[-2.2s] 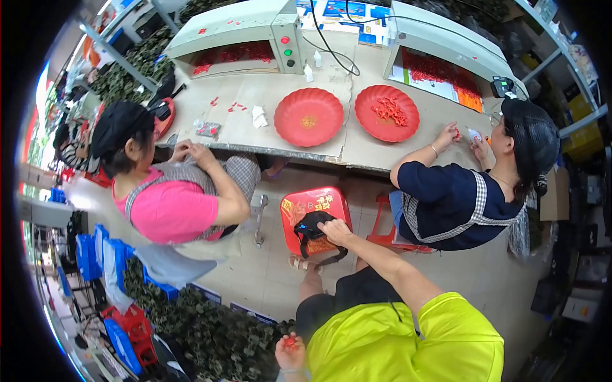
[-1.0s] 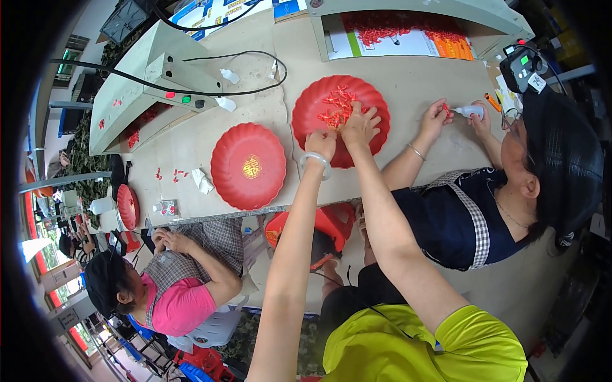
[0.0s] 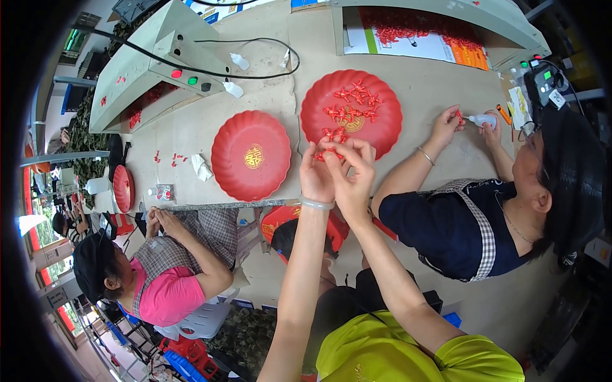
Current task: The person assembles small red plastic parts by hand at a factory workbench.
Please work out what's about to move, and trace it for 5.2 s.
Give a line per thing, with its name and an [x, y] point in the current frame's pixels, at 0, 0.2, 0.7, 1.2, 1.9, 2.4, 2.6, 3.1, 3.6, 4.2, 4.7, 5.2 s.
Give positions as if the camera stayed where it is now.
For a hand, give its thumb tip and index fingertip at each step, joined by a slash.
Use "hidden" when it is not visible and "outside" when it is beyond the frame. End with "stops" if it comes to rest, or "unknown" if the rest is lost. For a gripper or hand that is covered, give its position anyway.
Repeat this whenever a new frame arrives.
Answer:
handful of red plastic figurines: [320, 157] [316, 180] [289, 247] [291, 263] [301, 272] [299, 271] [310, 284] [296, 275] [287, 271] [290, 278] [286, 275] [288, 272]
small red plastic figurine: [338, 156] [338, 168] [322, 214] [307, 247] [310, 250] [308, 254] [310, 255] [281, 263] hidden hidden hidden hidden
left hand: [311, 143]/[325, 141] [303, 162]/[314, 170] [289, 228]/[299, 216] [300, 247]/[306, 241] [313, 259]/[308, 252] [311, 262]/[312, 260] [310, 263]/[315, 261] [277, 267]/[288, 266] [278, 273]/[287, 267] [295, 263]/[305, 259] [301, 261]/[299, 249] [298, 256]/[297, 247]
right hand: [333, 153]/[338, 140] [351, 160]/[343, 155] [335, 210]/[328, 206] [315, 237]/[309, 231] [320, 245]/[317, 232] [321, 249]/[321, 247] [320, 248]/[321, 247] [313, 277]/[308, 261] [317, 258]/[310, 245] [312, 262]/[306, 256] [312, 252]/[302, 240] [311, 246]/[310, 244]

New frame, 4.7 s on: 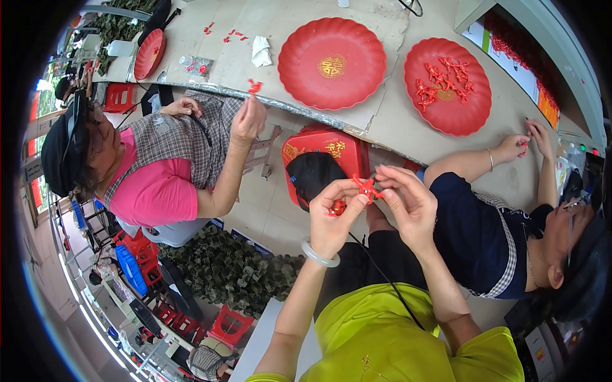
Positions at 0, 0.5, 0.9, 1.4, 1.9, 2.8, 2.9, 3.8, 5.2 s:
handful of red plastic figurines: [338, 207] [341, 204] [334, 178] [331, 228] [301, 235] [323, 207] [330, 203] [340, 224] [346, 215]
small red plastic figurine: hidden hidden hidden hidden [427, 91] [390, 141] [381, 163] [364, 200] hidden
left hand: [367, 197]/[367, 184] [365, 191]/[365, 180] [335, 179]/[340, 175] [337, 220]/[340, 218] [303, 216]/[309, 215] [347, 196]/[343, 178] [353, 191]/[349, 171] [361, 204]/[361, 206] [336, 199]/[343, 195]
right hand: [384, 193]/[383, 175] [387, 186]/[387, 184] [406, 137]/[393, 138] [417, 137]/[409, 142] [432, 93]/[438, 90] [413, 125]/[418, 117] [401, 155]/[406, 143] [381, 198]/[380, 194] [451, 69]/[459, 64]

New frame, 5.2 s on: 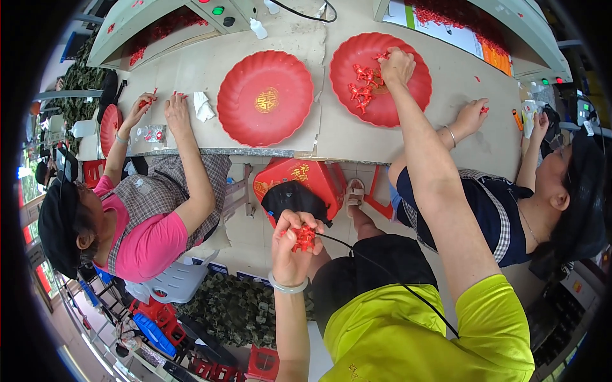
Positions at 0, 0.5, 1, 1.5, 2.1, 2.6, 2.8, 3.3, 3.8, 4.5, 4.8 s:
handful of red plastic figurines: [304, 238] [292, 188] [305, 208] [325, 214] [331, 213] [315, 206] [313, 208] [294, 202] [319, 200] [333, 224] [332, 223]
small red plastic figurine: [382, 58] [351, 137] [331, 194] [331, 198] [336, 195] hidden hidden hidden hidden hidden hidden
small red plastic figurine: hidden hidden hidden hidden hidden hidden [380, 76] [361, 102] [343, 186] [334, 193] [335, 193]
left hand: [289, 227]/[298, 220] [310, 177]/[309, 160] [312, 182]/[323, 181] [308, 186]/[324, 185] [316, 184]/[330, 184] [305, 189]/[314, 183] [300, 193]/[307, 186] [306, 186]/[309, 178] [344, 188]/[337, 174] [330, 198]/[337, 198] [326, 197]/[335, 201]
right hand: [385, 59]/[391, 51] [348, 147]/[363, 119] [350, 189]/[342, 180] [349, 187]/[341, 186] [354, 190]/[346, 188] [347, 154]/[342, 150] [374, 77]/[378, 74] [365, 92]/[365, 91] [348, 174]/[343, 177] [352, 191]/[350, 188] [355, 189]/[354, 187]

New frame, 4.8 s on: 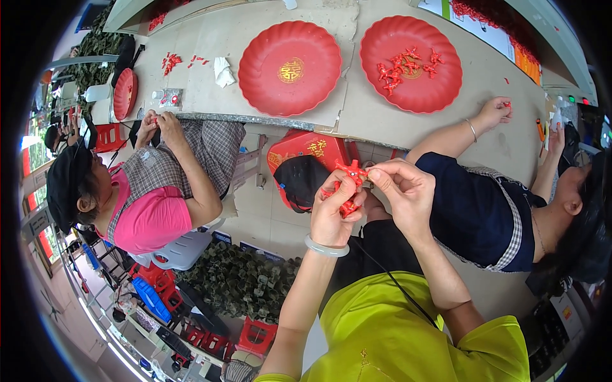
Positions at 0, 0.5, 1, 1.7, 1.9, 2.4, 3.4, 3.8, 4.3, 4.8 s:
handful of red plastic figurines: [346, 204] [337, 203] [338, 174] [333, 173] [340, 184] [342, 188] [333, 181] [336, 165] [332, 171] [341, 181]
small red plastic figurine: [353, 173] [328, 182] hidden hidden hidden hidden hidden hidden hidden hidden
small red plastic figurine: hidden [381, 70] [402, 97] [362, 167] [360, 173] [360, 174] [322, 169] hidden hidden hidden
small red plastic figurine: hidden hidden hidden hidden hidden hidden hidden [372, 137] [355, 163] [352, 167]
left hand: [343, 176]/[352, 181] [321, 186]/[344, 189] [334, 150]/[343, 157] [350, 164]/[351, 160] [343, 165]/[351, 165] [337, 167]/[349, 169] [320, 170]/[328, 158] [340, 154]/[340, 141] [340, 155]/[344, 150] [340, 159]/[347, 154]
right hand: [374, 172]/[373, 169] [380, 72]/[387, 64] [412, 101]/[414, 94] [375, 163]/[370, 157] [375, 166]/[371, 161] [378, 169]/[374, 163] [428, 58]/[438, 56] [365, 142]/[378, 119] [370, 163]/[368, 145] [372, 165]/[378, 142]

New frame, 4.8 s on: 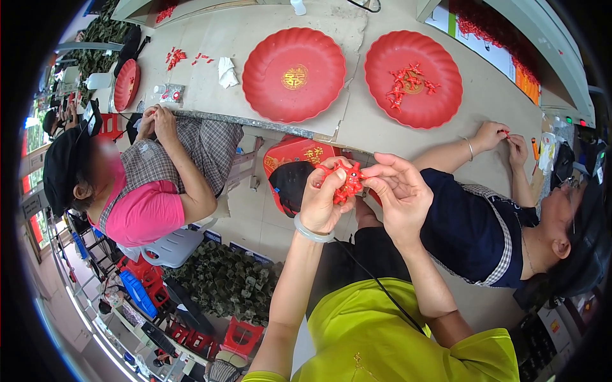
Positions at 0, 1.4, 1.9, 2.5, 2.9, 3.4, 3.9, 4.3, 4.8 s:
handful of red plastic figurines: [339, 191] [357, 174] [343, 162] [335, 165] [346, 157] [366, 78] [398, 65] stops
small red plastic figurine: [352, 178] [369, 163] [480, 87] [480, 97] stops
small red plastic figurine: hidden hidden hidden hidden hidden [415, 73] [445, 125] [400, 155] [367, 175]
left hand: [340, 169]/[347, 165] [354, 154]/[361, 151] [343, 148]/[347, 142] [339, 150]/[341, 148] [349, 138]/[350, 140] [388, 84]/[379, 83] [411, 75]/[413, 48] [391, 159]/[394, 149] [359, 176]/[362, 161]
right hand: [372, 177]/[378, 156] [388, 168]/[386, 159] [483, 94]/[481, 92] [474, 101]/[476, 101] [401, 72]/[402, 64] [413, 82]/[415, 74] [448, 136]/[449, 131] [401, 173]/[406, 161] [380, 178]/[379, 166]

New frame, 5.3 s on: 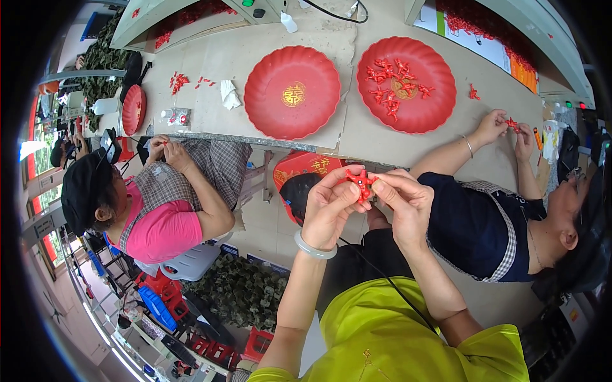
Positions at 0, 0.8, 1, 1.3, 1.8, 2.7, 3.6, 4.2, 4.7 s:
small red plastic figurine: [362, 184] [366, 186] [348, 185] [344, 189] [340, 196] [333, 205] [337, 211] stops
small red plastic figurine: hidden hidden hidden hidden [396, 101] [360, 199] [370, 203] [356, 203] [346, 204]
left hand: [354, 187]/[358, 168] [367, 193]/[362, 167] [349, 191]/[343, 168] [340, 191]/[341, 171] [331, 192]/[336, 186] [351, 194]/[355, 191] [348, 199]/[360, 204] [337, 190]/[354, 196] [333, 195]/[339, 191]
right hand: [375, 187]/[375, 175] [387, 184]/[377, 177] [399, 145]/[393, 137] [412, 93]/[422, 90] [404, 93]/[405, 95] [374, 193]/[371, 190] [385, 188]/[375, 189] [371, 193]/[365, 194] [409, 105]/[419, 100]

